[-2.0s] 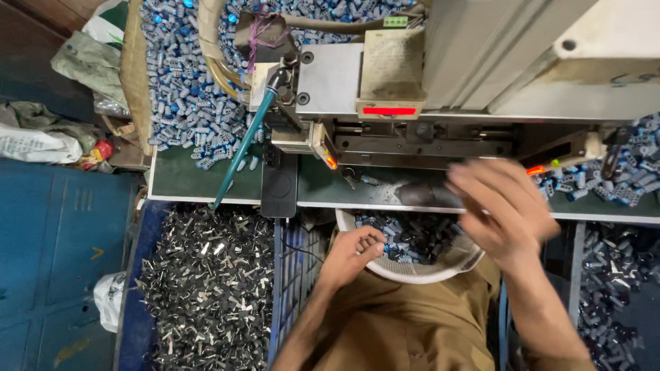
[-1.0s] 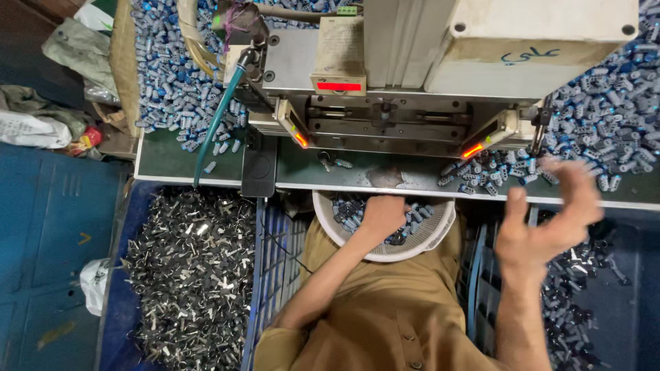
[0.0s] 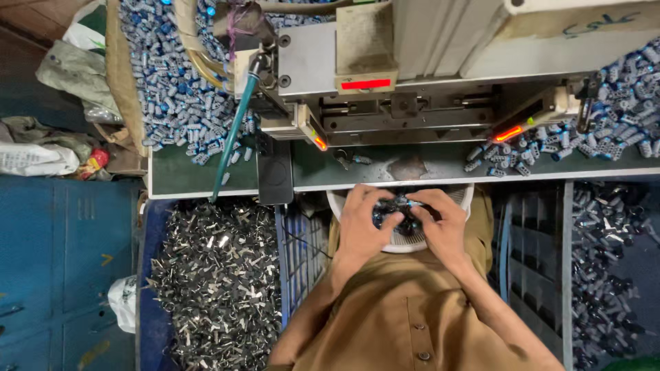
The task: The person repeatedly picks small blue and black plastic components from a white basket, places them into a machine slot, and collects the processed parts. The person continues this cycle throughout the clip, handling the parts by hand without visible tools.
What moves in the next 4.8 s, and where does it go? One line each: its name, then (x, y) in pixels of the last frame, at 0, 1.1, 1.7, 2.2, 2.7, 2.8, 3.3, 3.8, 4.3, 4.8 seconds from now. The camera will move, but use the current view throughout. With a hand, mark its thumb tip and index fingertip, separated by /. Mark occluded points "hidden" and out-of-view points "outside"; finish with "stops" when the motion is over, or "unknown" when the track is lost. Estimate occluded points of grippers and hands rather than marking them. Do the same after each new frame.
small blue-grey plastic component: hidden hidden hidden (378, 204) (394, 198) (399, 201) (393, 201) hidden hidden hidden
left hand: (396, 216)/(386, 203) (366, 200)/(375, 195) (372, 203)/(379, 213) (380, 204)/(384, 215) (383, 202)/(386, 209) (389, 205)/(391, 206) (381, 204)/(379, 198) (372, 244)/(376, 228) (379, 251)/(391, 238) (379, 209)/(383, 197)
right hand: (416, 209)/(413, 197) (429, 117)/(433, 103) (454, 164)/(463, 138) (571, 130)/(573, 110) (420, 196)/(421, 167) (400, 202)/(395, 193) (395, 207)/(406, 197) (421, 116)/(422, 104) (416, 115)/(404, 108) (586, 119)/(609, 101)

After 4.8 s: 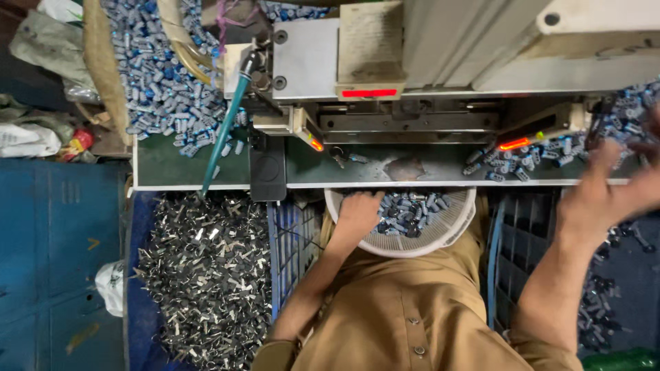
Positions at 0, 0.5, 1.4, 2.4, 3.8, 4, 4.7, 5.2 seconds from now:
small blue-grey plastic component: hidden hidden (403, 207) (406, 112) hidden hidden hidden hidden
small blue-grey plastic component: hidden hidden hidden hidden (382, 218) (401, 217) (411, 186) hidden
small black and metal clips: hidden hidden (386, 219) (358, 220) (362, 220) (372, 222) (271, 251) hidden
left hand: (374, 210)/(379, 197) (377, 217)/(389, 211) (391, 219)/(392, 210) (371, 212)/(378, 223) (379, 214)/(381, 219) (386, 220)/(381, 210) (282, 221)/(312, 228) (352, 210)/(367, 215)
right hand: (605, 145)/(630, 126) (553, 133)/(572, 127) (408, 212)/(415, 204) (418, 111)/(408, 107) (461, 198)/(465, 186) (396, 213)/(394, 203) (405, 192)/(410, 179) (427, 90)/(417, 89)

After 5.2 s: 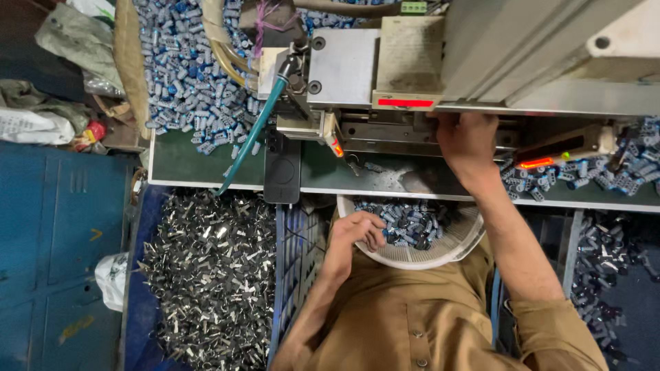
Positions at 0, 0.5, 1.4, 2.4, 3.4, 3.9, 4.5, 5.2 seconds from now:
small blue-grey plastic component: hidden hidden (419, 225) (436, 236) hidden hidden hidden hidden
left hand: (366, 218)/(380, 224) (415, 217)/(409, 213) (428, 237)/(421, 220) (435, 232)/(449, 223) (414, 234)/(418, 213) (412, 224)/(407, 214) (404, 223)/(406, 218) (377, 216)/(386, 234)
right hand: (448, 105)/(438, 103) (454, 147)/(451, 129) (494, 232)/(493, 206) (426, 234)/(422, 231) (432, 234)/(431, 225) (411, 225)/(417, 209) (415, 218)/(429, 215) (430, 124)/(424, 121)

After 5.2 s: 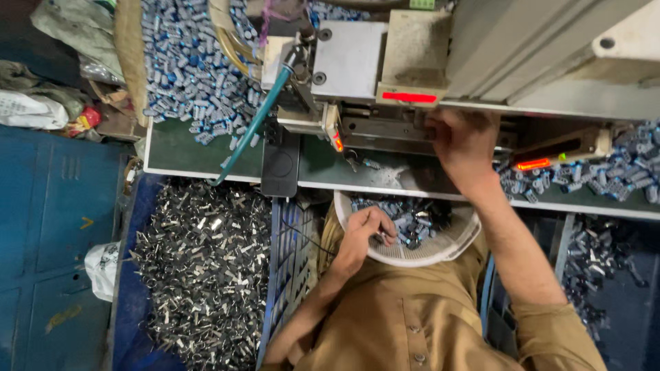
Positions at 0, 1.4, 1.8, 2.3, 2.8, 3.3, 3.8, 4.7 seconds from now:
small blue-grey plastic component: hidden (410, 217) (405, 214) (426, 190) (430, 111) stops
left hand: (378, 212)/(387, 229) (395, 218)/(390, 207) (394, 219)/(393, 212) (344, 233)/(344, 230) (336, 282)/(335, 273) (298, 341)/(297, 326) (309, 347)/(308, 328) (357, 272)/(353, 251)
right hand: (437, 119)/(431, 116) (411, 215)/(412, 206) (408, 219)/(417, 208) (426, 194)/(442, 191) (438, 112)/(439, 105) (436, 143)/(430, 126) (401, 231)/(401, 225) (402, 207)/(403, 198)

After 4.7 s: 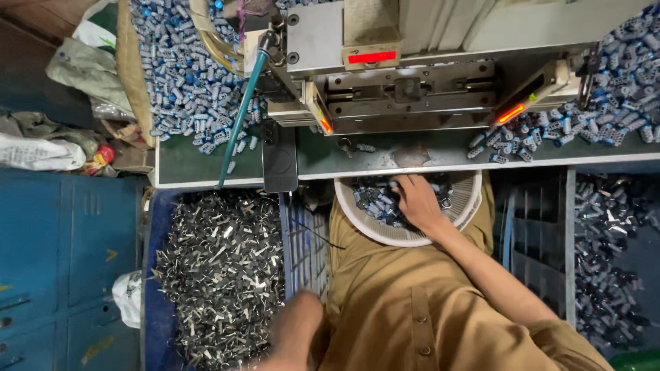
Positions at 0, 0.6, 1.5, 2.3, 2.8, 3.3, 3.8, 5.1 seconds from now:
small blue-grey plastic component: hidden hidden (384, 202) (399, 195) (419, 147) (411, 93) hidden hidden
left hand: (352, 238)/(345, 216) (387, 212)/(383, 205) (389, 204)/(385, 196) (390, 201)/(389, 198) (322, 233)/(333, 221) (367, 218)/(394, 228) (397, 212)/(395, 212) (410, 205)/(411, 196)
right hand: (397, 189)/(396, 180) (436, 189)/(447, 172) (482, 161)/(510, 146) (401, 199)/(407, 186) (425, 144)/(436, 135) (424, 90)/(423, 84) (424, 99)/(410, 87) (420, 201)/(418, 187)

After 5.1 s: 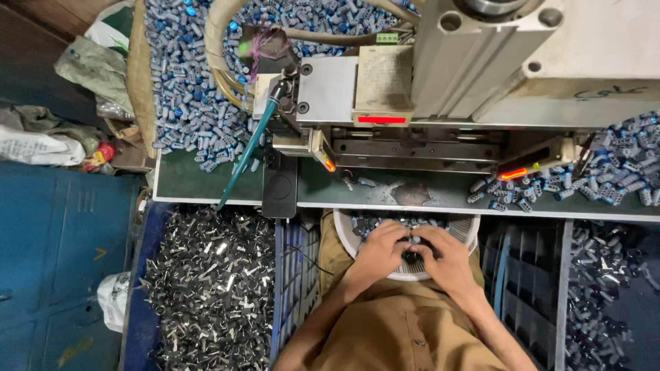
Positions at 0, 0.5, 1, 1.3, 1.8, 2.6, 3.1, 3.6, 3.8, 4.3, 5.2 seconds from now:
small blue-grey plastic component: (414, 239) (408, 233) (425, 213) hidden hidden hidden hidden hidden hidden hidden hidden
small blue-grey plastic component: hidden hidden hidden hidden hidden hidden (392, 234) (405, 227) (428, 208) (399, 129) hidden
small black and metal clips: hidden (384, 237) (382, 245) (383, 233) (362, 235) (362, 235) (372, 239) (388, 240) (309, 261) hidden hidden
left hand: (406, 243)/(407, 234) (400, 237)/(398, 232) (385, 240)/(385, 238) (388, 237)/(391, 233) (376, 229)/(379, 237) (378, 230)/(380, 235) (392, 233)/(389, 226) (384, 239)/(388, 233) (307, 257)/(327, 251) (326, 226)/(357, 233) (410, 231)/(413, 220)
right hand: (416, 241)/(414, 228) (407, 241)/(420, 236) (424, 217)/(438, 212) (427, 153)/(421, 140) (473, 180)/(484, 158) (582, 207)/(584, 191) (404, 237)/(401, 227) (405, 231)/(416, 222) (424, 212)/(440, 199) (412, 131)/(407, 130) (566, 175)/(575, 164)

